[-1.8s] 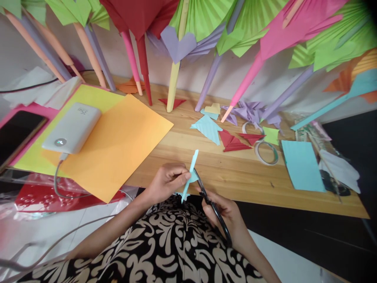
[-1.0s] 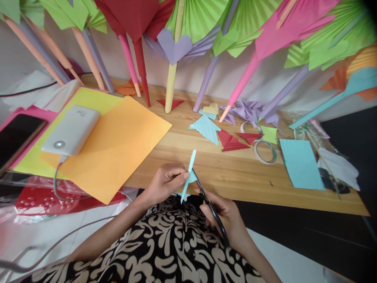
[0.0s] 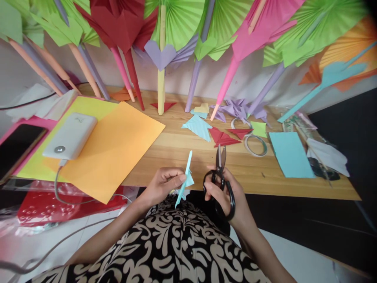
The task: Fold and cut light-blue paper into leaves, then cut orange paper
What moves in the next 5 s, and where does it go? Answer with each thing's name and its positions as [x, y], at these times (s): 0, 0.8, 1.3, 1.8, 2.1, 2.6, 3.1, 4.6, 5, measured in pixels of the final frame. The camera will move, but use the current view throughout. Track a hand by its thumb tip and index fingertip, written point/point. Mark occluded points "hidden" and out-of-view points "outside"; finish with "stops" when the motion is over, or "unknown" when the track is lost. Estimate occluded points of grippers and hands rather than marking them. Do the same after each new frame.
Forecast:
black scissors: [220, 182] [212, 183] [207, 180] [217, 168] [225, 167] [231, 169] stops
narrow pleated light-blue paper: [186, 180] [189, 190] [187, 186] [184, 178] [181, 161] [183, 157] [184, 164] [189, 173] [216, 118]
left hand: [189, 176]/[177, 189] [190, 185]/[183, 198] [187, 182]/[179, 194] [184, 175]/[175, 189] [183, 161]/[180, 166] [188, 162]/[181, 164] [179, 152]/[172, 158] [167, 147]/[163, 157] [187, 167]/[183, 174]
right hand: [205, 180]/[206, 168] [193, 184]/[196, 167] [191, 181]/[194, 164] [211, 170]/[208, 155] [230, 167]/[226, 156] [186, 170]/[187, 175] [189, 176]/[195, 185] [197, 181]/[193, 167] [221, 125]/[220, 112]

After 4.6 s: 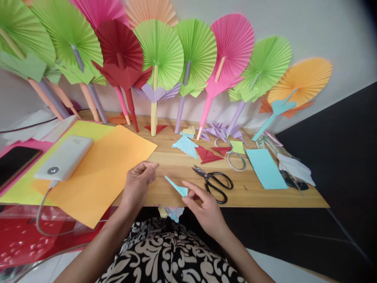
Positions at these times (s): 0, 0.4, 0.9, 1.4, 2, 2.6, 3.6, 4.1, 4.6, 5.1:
black scissors: [213, 181] [213, 181] [213, 181] [213, 181] [213, 181] [209, 188] [234, 183] stops
narrow pleated light-blue paper: [178, 189] [200, 139] [190, 135] stops
light-blue paper triangle: [188, 148] [188, 148] [188, 148] [186, 146] [178, 155] [178, 184] [177, 192] [177, 194] [172, 194] [174, 198]
left hand: [158, 164]/[154, 174] [176, 183]/[172, 190] [174, 180]/[170, 189] [173, 180]/[170, 189] [170, 179]/[168, 188] [177, 195]/[177, 197] [168, 209]/[173, 209] [166, 209]/[171, 209] [162, 204]/[164, 206] [159, 208]/[162, 208]
right hand: [185, 195]/[182, 182] [204, 144]/[203, 134] [199, 147]/[198, 149] [192, 154]/[195, 156] [186, 164]/[182, 161] [208, 188]/[206, 180] [190, 202]/[185, 190] [193, 207]/[188, 195] [198, 210]/[192, 215] [194, 212]/[189, 209]

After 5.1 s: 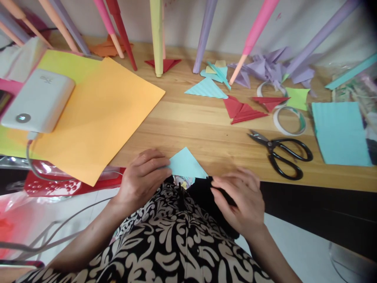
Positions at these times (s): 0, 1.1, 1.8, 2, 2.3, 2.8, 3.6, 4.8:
left hand: [167, 174]/[172, 175] [162, 169]/[163, 171] [161, 166]/[161, 171] [160, 166]/[159, 171] [159, 165]/[159, 170] [157, 175]/[160, 177] [178, 170]/[180, 173] [173, 163]/[167, 171]
right hand: [215, 184]/[209, 181] [204, 173]/[203, 174] [202, 171]/[204, 174] [203, 172]/[204, 175] [202, 171]/[204, 175] [203, 171]/[204, 175] [194, 171]/[193, 173] [200, 167]/[204, 172]

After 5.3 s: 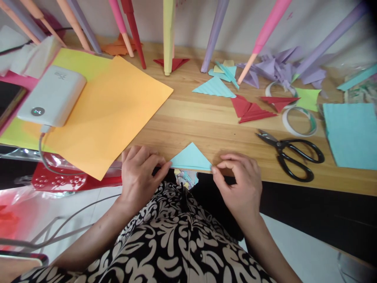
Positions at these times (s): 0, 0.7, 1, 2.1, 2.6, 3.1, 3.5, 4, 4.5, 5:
left hand: [168, 159]/[162, 166] [169, 159]/[163, 166] [165, 166]/[160, 173] [187, 144]/[190, 150] [186, 145]/[194, 151] [186, 149]/[192, 152] [181, 149]/[186, 147] [176, 151]/[180, 152] [164, 150]/[172, 150] [162, 151]/[171, 151]
right hand: [215, 166]/[219, 168] [204, 174]/[198, 168] [204, 172]/[197, 170] [207, 150]/[202, 150] [216, 151]/[202, 151] [215, 155]/[201, 152] [218, 155]/[204, 152] [218, 155]/[205, 153] [228, 157]/[213, 154] [245, 152]/[230, 142]

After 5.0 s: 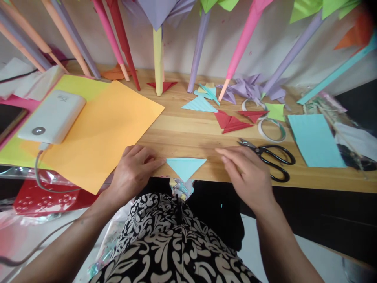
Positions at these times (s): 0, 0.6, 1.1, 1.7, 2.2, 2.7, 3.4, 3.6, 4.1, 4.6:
left hand: [156, 161]/[164, 161] [154, 160]/[161, 161] [179, 158]/[181, 158] [178, 159]/[179, 165] [182, 169]/[185, 172] [184, 168]/[184, 171] [182, 163]/[177, 170] [180, 163]/[176, 170] [170, 162]/[165, 167] [202, 214]/[209, 209]
right hand: [227, 158]/[214, 150] [191, 157]/[191, 161] [191, 161]/[192, 165] [202, 163]/[197, 164] [196, 170]/[194, 172] [193, 170]/[193, 173] [191, 166]/[196, 171] [194, 166]/[198, 172] [206, 167]/[211, 173] [204, 167]/[210, 173]

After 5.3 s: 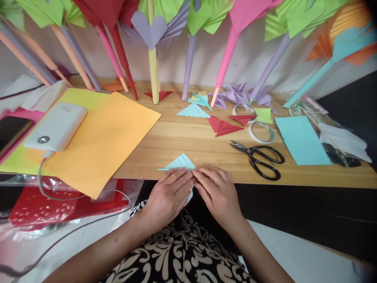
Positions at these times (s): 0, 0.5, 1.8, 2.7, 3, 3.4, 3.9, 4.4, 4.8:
light-blue paper triangle: [180, 163] [182, 166] [184, 179] [182, 171] [180, 171] [181, 172] [180, 170] stops
left hand: [190, 191]/[197, 183] [177, 184]/[186, 177] [175, 177]/[177, 180] [179, 158]/[181, 166] [175, 161]/[179, 163] [177, 167]/[180, 166] [161, 164]/[168, 164] [161, 165]/[166, 165] [146, 162]/[155, 163]
right hand: [199, 183]/[193, 173] [206, 214]/[195, 210] [208, 195]/[197, 193] [190, 163]/[189, 166] [192, 164]/[188, 166] [192, 168]/[183, 165] [210, 171]/[195, 168] [189, 163]/[188, 164] [185, 163]/[187, 165]

